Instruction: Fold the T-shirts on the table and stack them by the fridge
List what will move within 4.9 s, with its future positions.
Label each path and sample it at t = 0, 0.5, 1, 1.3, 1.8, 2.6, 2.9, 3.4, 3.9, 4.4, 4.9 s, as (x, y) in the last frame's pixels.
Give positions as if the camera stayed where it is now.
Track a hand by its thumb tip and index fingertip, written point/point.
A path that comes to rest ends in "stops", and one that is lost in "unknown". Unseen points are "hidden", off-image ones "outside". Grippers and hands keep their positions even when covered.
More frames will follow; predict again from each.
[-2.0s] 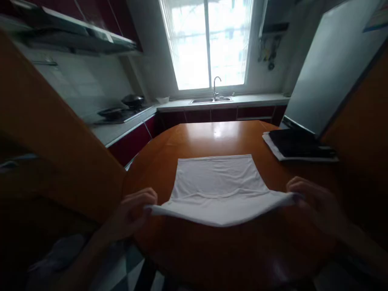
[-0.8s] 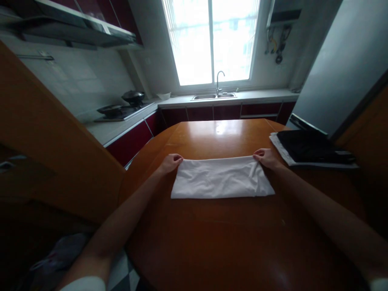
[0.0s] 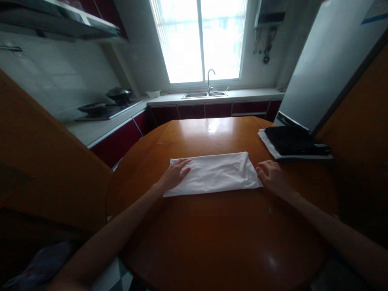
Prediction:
white T-shirt: (213, 173) (215, 172) (214, 175) (213, 175) (214, 174) (213, 175) (214, 174) (213, 156) (214, 168) (216, 175) (215, 176)
left hand: (190, 168)/(192, 161) (182, 195)/(189, 188) (195, 169)/(195, 169) (197, 165)/(199, 165) (196, 165)/(199, 164) (193, 164)/(196, 157) (181, 162)/(179, 159) (176, 144)/(176, 142) (170, 179)/(171, 181) (198, 164)/(201, 158) (196, 165)/(194, 157)
right hand: (258, 169)/(256, 167) (269, 176)/(269, 180) (254, 162)/(256, 168) (254, 164)/(255, 168) (247, 156)/(248, 160) (237, 163)/(238, 155) (240, 158)/(239, 154) (247, 138)/(247, 138) (261, 172)/(256, 174) (236, 157)/(233, 149) (234, 160)/(238, 151)

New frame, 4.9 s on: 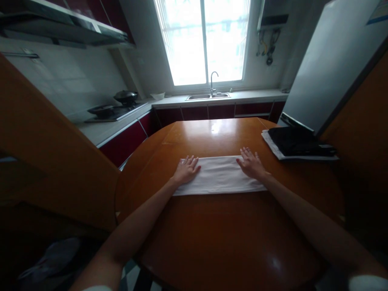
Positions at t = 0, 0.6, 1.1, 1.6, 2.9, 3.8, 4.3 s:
white T-shirt: (218, 175) (219, 175) (217, 174) (217, 173) (215, 175) (224, 171) (235, 174)
left hand: (200, 164)/(198, 157) (215, 176)/(213, 164) (205, 170)/(203, 161) (211, 173)/(211, 163) (182, 168)/(179, 171) (198, 162)/(195, 153) (213, 176)/(214, 157)
right hand: (237, 160)/(241, 151) (228, 169)/(229, 158) (237, 163)/(242, 156) (254, 165)/(257, 165) (237, 166)/(237, 165) (209, 175)/(206, 171) (213, 171)/(213, 168)

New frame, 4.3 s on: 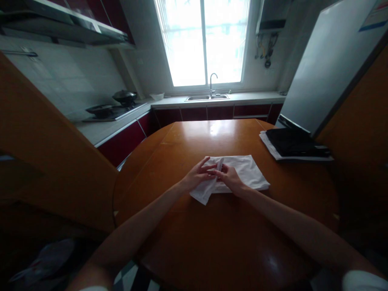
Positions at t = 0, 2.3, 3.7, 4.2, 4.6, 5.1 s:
white T-shirt: (233, 174) (241, 171) (237, 174) stops
left hand: (212, 175)/(213, 157) (224, 192)/(234, 185) (219, 156)/(219, 156) (220, 154)/(216, 155) (236, 167)/(234, 158) (236, 165)/(233, 154)
right hand: (212, 171)/(212, 168) (252, 167)/(250, 158) (240, 163)/(244, 154) stops

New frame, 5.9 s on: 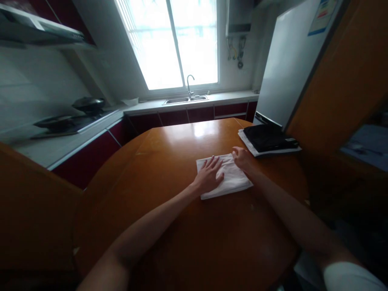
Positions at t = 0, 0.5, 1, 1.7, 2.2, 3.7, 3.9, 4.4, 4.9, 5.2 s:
white T-shirt: (226, 175) (224, 174) (224, 173) (224, 174) (224, 174) hidden (271, 127) (267, 131) (266, 132) (269, 134)
left hand: (224, 176)/(225, 163) (229, 183)/(232, 172) (229, 182)/(232, 172) (229, 182)/(232, 172) (229, 182)/(233, 173) (224, 171)/(227, 174) (224, 171)/(227, 174) (225, 172)/(228, 175) (226, 171)/(229, 174) (219, 164)/(223, 164)
right hand: (233, 153)/(232, 150) (231, 165)/(236, 166) (227, 164)/(229, 164) (228, 156)/(229, 158) (226, 166)/(225, 162) unknown

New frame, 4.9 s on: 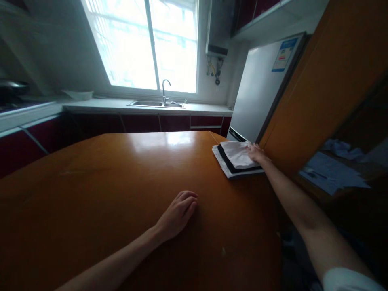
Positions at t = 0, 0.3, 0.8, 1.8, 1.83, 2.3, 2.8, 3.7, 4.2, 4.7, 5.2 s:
white T-shirt: (240, 154) (245, 161) (245, 161) (245, 161) (245, 161) (241, 155) (243, 156) (234, 172) (231, 171) (195, 226) (201, 203)
left hand: (196, 202)/(200, 205) (189, 193)/(193, 191) (159, 186)/(157, 174) (163, 192)/(163, 181) unknown
right hand: (245, 145)/(248, 142) (242, 140)/(241, 135) (170, 183)/(172, 173) (179, 174)/(179, 165) (184, 169)/(183, 161) (254, 157)/(256, 152) (258, 161)/(259, 158) (189, 187)/(184, 186) (206, 171)/(206, 173) (189, 210)/(183, 201) (198, 175)/(199, 179)

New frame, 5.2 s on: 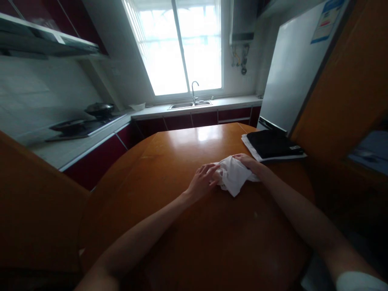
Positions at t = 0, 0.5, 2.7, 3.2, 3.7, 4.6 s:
white T-shirt: (233, 174) (227, 180) (128, 169) (124, 162) (128, 150) hidden
left hand: (217, 179)/(221, 166) (214, 168)/(210, 171) (118, 160)/(117, 162) (98, 102)/(97, 100) (123, 146)/(118, 142) unknown
right hand: (229, 157)/(230, 161) (224, 163)/(225, 167) (250, 145)/(248, 145) (243, 151)/(241, 151) (242, 150)/(240, 150) (245, 147)/(243, 147)

